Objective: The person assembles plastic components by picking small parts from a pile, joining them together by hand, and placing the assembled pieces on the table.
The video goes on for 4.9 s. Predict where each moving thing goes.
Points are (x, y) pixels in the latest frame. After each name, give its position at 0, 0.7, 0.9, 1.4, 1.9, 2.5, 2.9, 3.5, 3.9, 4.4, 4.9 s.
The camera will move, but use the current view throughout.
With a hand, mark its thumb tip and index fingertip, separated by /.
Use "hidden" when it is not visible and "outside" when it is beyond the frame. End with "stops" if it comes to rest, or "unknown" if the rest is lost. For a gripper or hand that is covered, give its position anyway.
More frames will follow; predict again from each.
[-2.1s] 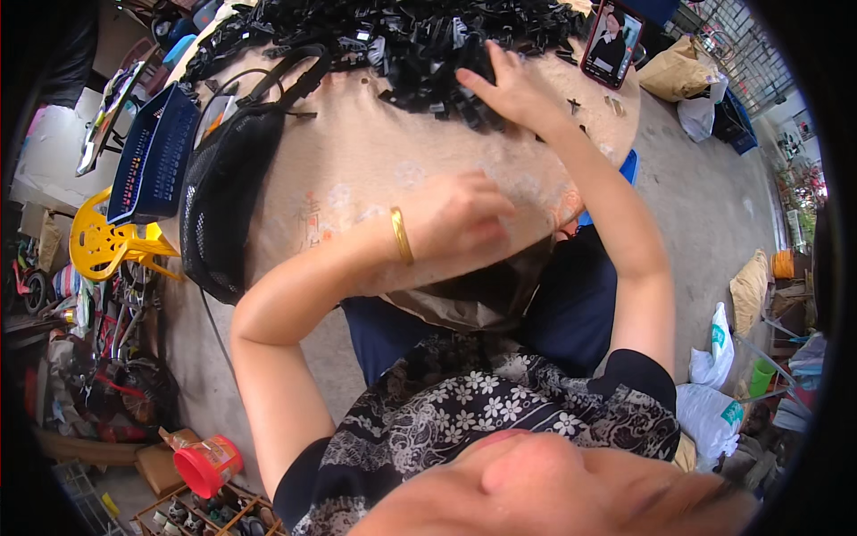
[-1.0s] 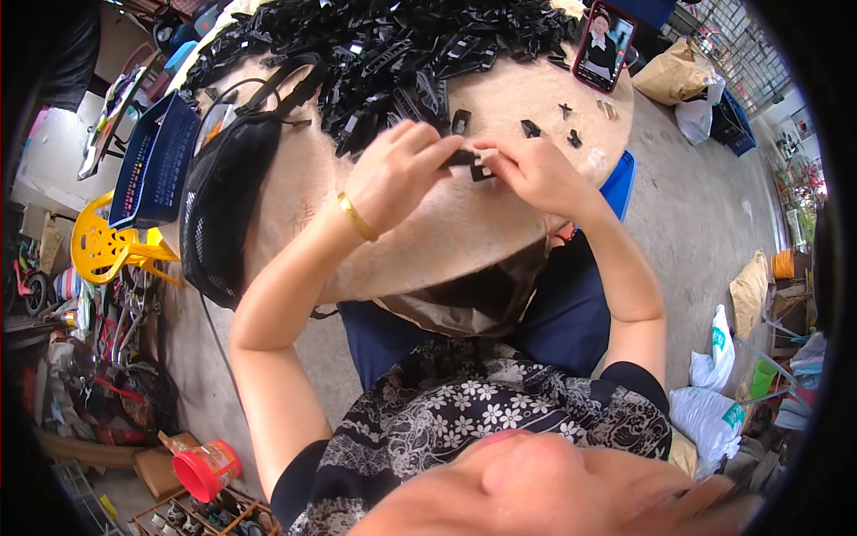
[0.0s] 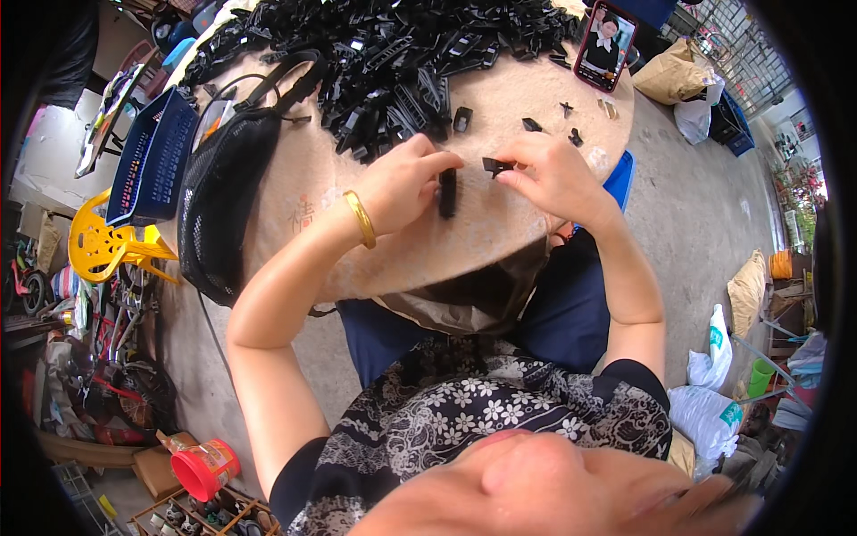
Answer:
long black plastic clip body: (447, 192) (459, 194) (465, 196) (476, 224) stops
long black plastic clip body: hidden hidden hidden hidden (459, 174) (442, 139) (458, 183) (463, 202) (486, 235) stops
long black plastic clip body: hidden hidden hidden hidden hidden hidden hidden hidden hidden (452, 146) (459, 165)
small black plastic clip lever: (497, 166) (482, 191) (477, 195) hidden hidden hidden hidden hidden hidden hidden hidden
small black plastic clip lever: (462, 119) (462, 119) (462, 119) (461, 119) (487, 141) (506, 156) (485, 182) hidden hidden hidden hidden
left hand: (442, 184)/(456, 164) (448, 202)/(441, 186) (455, 207)/(446, 191) (416, 156)/(427, 119) (443, 186)/(459, 162) (445, 150)/(434, 109) (453, 189)/(448, 171) (461, 184)/(451, 162) (444, 145)/(436, 93) (445, 153)/(446, 128) (458, 178)/(460, 155)
right hand: (505, 179)/(500, 162) (495, 201)/(496, 186) (487, 206)/(486, 190) (483, 148)/(470, 126) (485, 148)/(479, 123) (511, 170)/(505, 150) (501, 191)/(495, 173) (493, 194)/(490, 177) (517, 40)/(526, 15) (480, 64)/(483, 42) (497, 106)/(489, 90)

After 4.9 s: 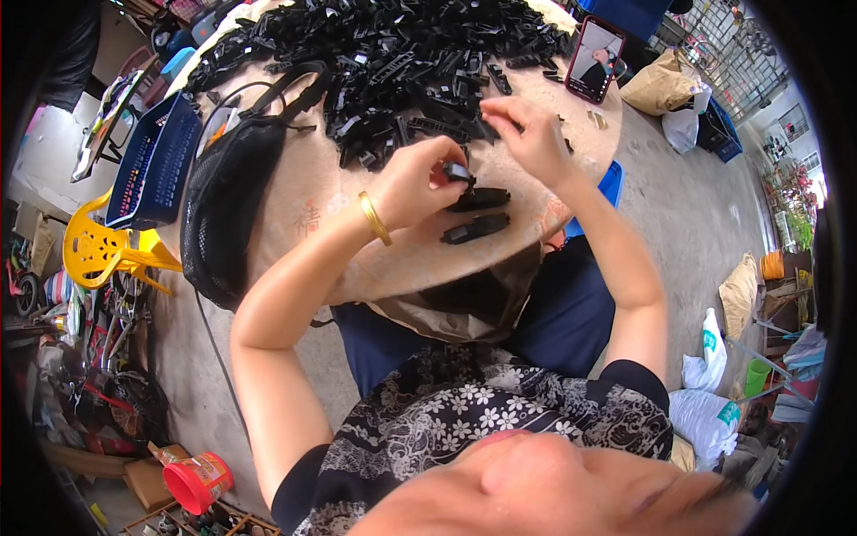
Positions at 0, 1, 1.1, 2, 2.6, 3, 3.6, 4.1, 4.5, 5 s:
long black plastic clip body: (458, 174) (470, 201) (470, 201) (463, 201) (465, 199) (470, 205) (481, 223) stops
left hand: (456, 187)/(458, 166) (470, 187)/(466, 156) (468, 181)/(468, 159) (457, 211)/(458, 189) (444, 210)/(446, 193) (452, 216)/(454, 199) (426, 147)/(439, 123) (440, 188)/(446, 172) (447, 176)/(451, 171) (454, 209)/(460, 187)
right hand: (492, 120)/(486, 104) (508, 158)/(478, 146) (495, 170)/(468, 162) (495, 199)/(487, 163) (502, 207)/(499, 189) (487, 215)/(484, 201) (496, 188)/(482, 167) (512, 200)/(504, 183) (498, 193)/(494, 174) (499, 202)/(492, 184)

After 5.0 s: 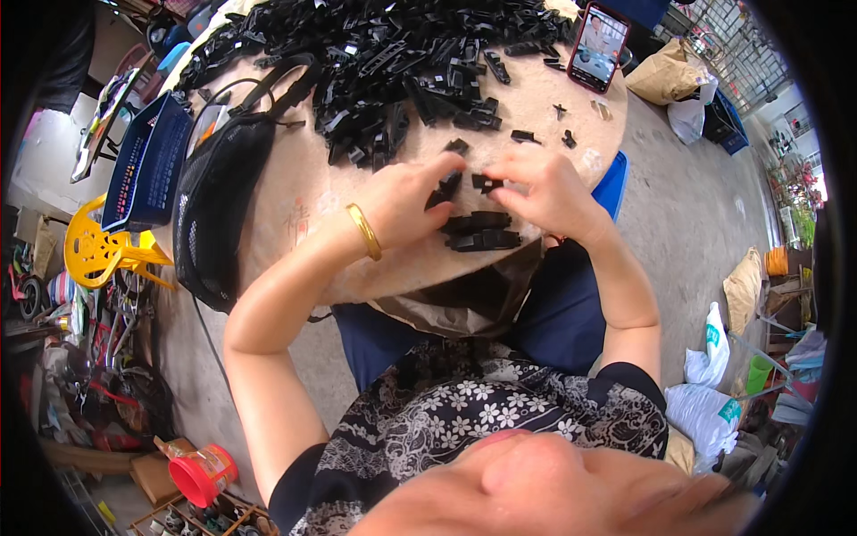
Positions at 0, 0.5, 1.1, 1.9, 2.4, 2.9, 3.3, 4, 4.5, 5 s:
long black plastic clip body: (445, 189) (456, 186) (460, 196) (467, 236) stops
long black plastic clip body: hidden hidden hidden hidden (456, 177) (463, 182) (467, 213) stops
long black plastic clip body: hidden hidden hidden hidden hidden hidden hidden (436, 174) (452, 179) (460, 199)
small black plastic clip lever: (486, 182) (483, 181) (473, 194) hidden hidden hidden hidden hidden hidden hidden
small black plastic clip lever: (457, 147) (457, 147) (457, 147) (494, 166) (486, 167) (478, 180) hidden hidden hidden hidden
left hand: (449, 204)/(456, 180) (438, 190)/(446, 170) (452, 209)/(446, 191) (392, 126)/(389, 108) (443, 179)/(450, 162) (448, 186)/(450, 173) (387, 167)/(369, 142) (422, 186)/(425, 166) (436, 190)/(432, 173) (430, 149)/(436, 121)
right hand: (498, 196)/(489, 177) (496, 195)/(490, 176) (484, 206)/(479, 192) (501, 172)/(488, 152) (497, 178)/(490, 156) (488, 187)/(479, 170) (490, 160)/(482, 139) (471, 173)/(463, 149) (478, 186)/(467, 168) (483, 113)/(484, 93)

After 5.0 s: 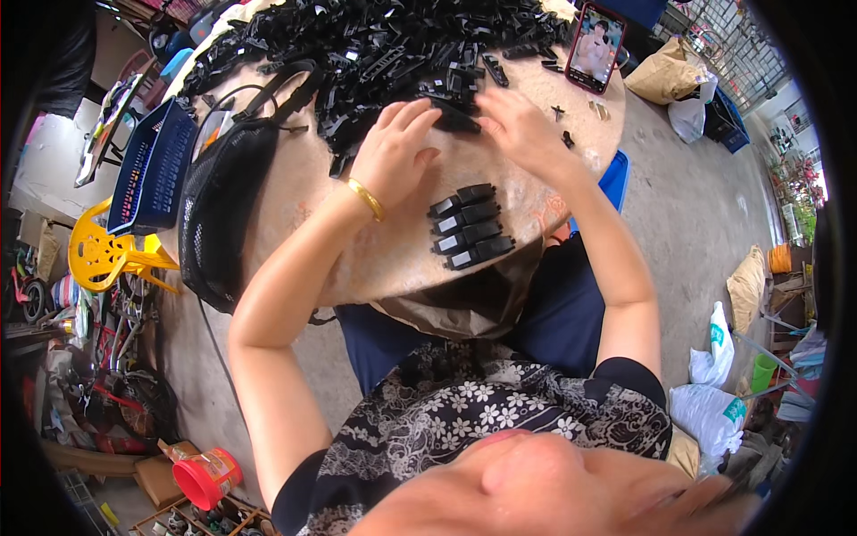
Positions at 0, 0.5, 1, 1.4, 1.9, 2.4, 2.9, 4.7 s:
small black plastic clip lever: hidden hidden hidden hidden (494, 160) (473, 161) (467, 172) hidden
left hand: (431, 152)/(437, 125) (440, 175)/(447, 153) (439, 177)/(438, 162) (435, 184)/(434, 168) (428, 185)/(427, 165) (428, 181)/(425, 168) (426, 177)/(423, 150) (451, 208)/(449, 184)
right hand: (483, 117)/(484, 97) (505, 121)/(490, 105) (479, 102)/(454, 86) (496, 132)/(495, 122) (502, 171)/(490, 152) (480, 169)/(477, 152) (465, 187)/(462, 159) (520, 151)/(515, 133)

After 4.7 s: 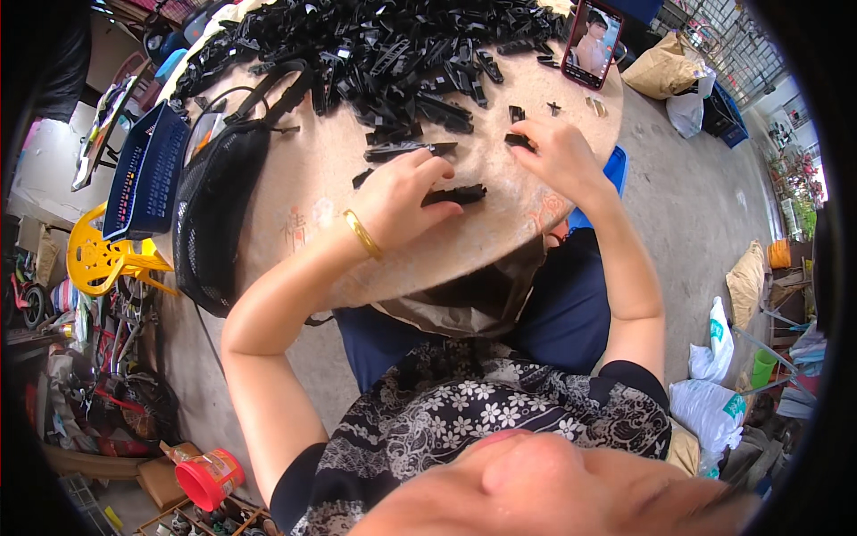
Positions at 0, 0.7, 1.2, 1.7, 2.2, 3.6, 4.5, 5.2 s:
long black plastic clip body: (455, 196) (454, 192) (457, 196) (458, 198) (456, 198) (471, 230) stops
small black plastic clip lever: (518, 141) (486, 184) (473, 193) hidden hidden hidden hidden hidden
left hand: (448, 207)/(446, 184) (440, 206)/(435, 189) (443, 210)/(437, 190) (431, 198)/(421, 175) (440, 211)/(429, 197) (422, 181)/(440, 166) (433, 183)/(439, 168) (436, 182)/(433, 170)
right hand: (517, 149)/(513, 130) (505, 191)/(495, 173) (484, 205)/(475, 185) (476, 211)/(472, 185) (475, 208)/(474, 188) (499, 169)/(491, 152) (496, 166)/(490, 149) (491, 175)/(484, 152)

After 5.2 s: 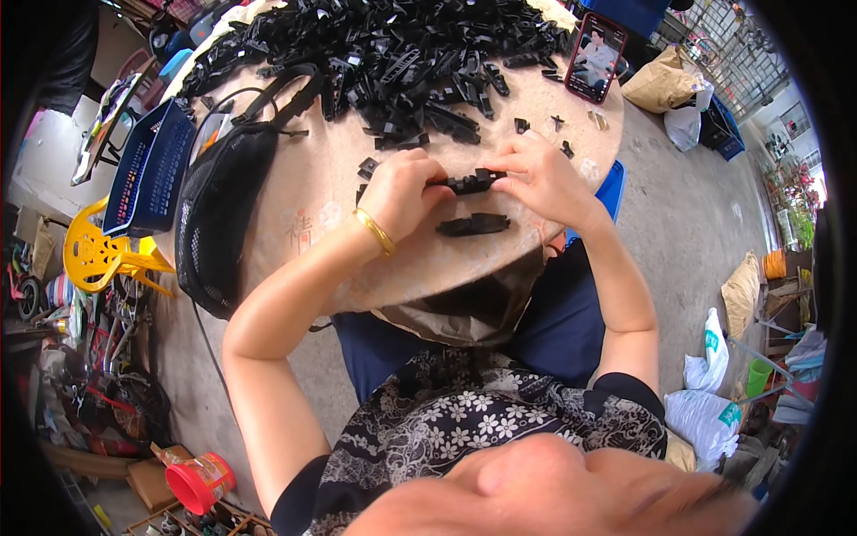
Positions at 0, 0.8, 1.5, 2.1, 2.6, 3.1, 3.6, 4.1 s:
long black plastic clip body: (461, 185) (476, 222) stops
long black plastic clip body: hidden hidden hidden (427, 130) (413, 123) (441, 187) stops
left hand: (442, 191)/(439, 179) (382, 192)/(388, 153) (426, 147)/(438, 115) (428, 141)/(417, 126) (414, 138)/(408, 124) (428, 194)/(437, 173) (432, 197)/(428, 182) (435, 196)/(429, 181)
right hand: (497, 186)/(490, 163) (480, 176)/(477, 155) (457, 153)/(457, 134) (470, 155)/(464, 131) (456, 171)/(447, 160) (487, 151)/(480, 128) (480, 158)/(471, 141) (498, 153)/(485, 134)

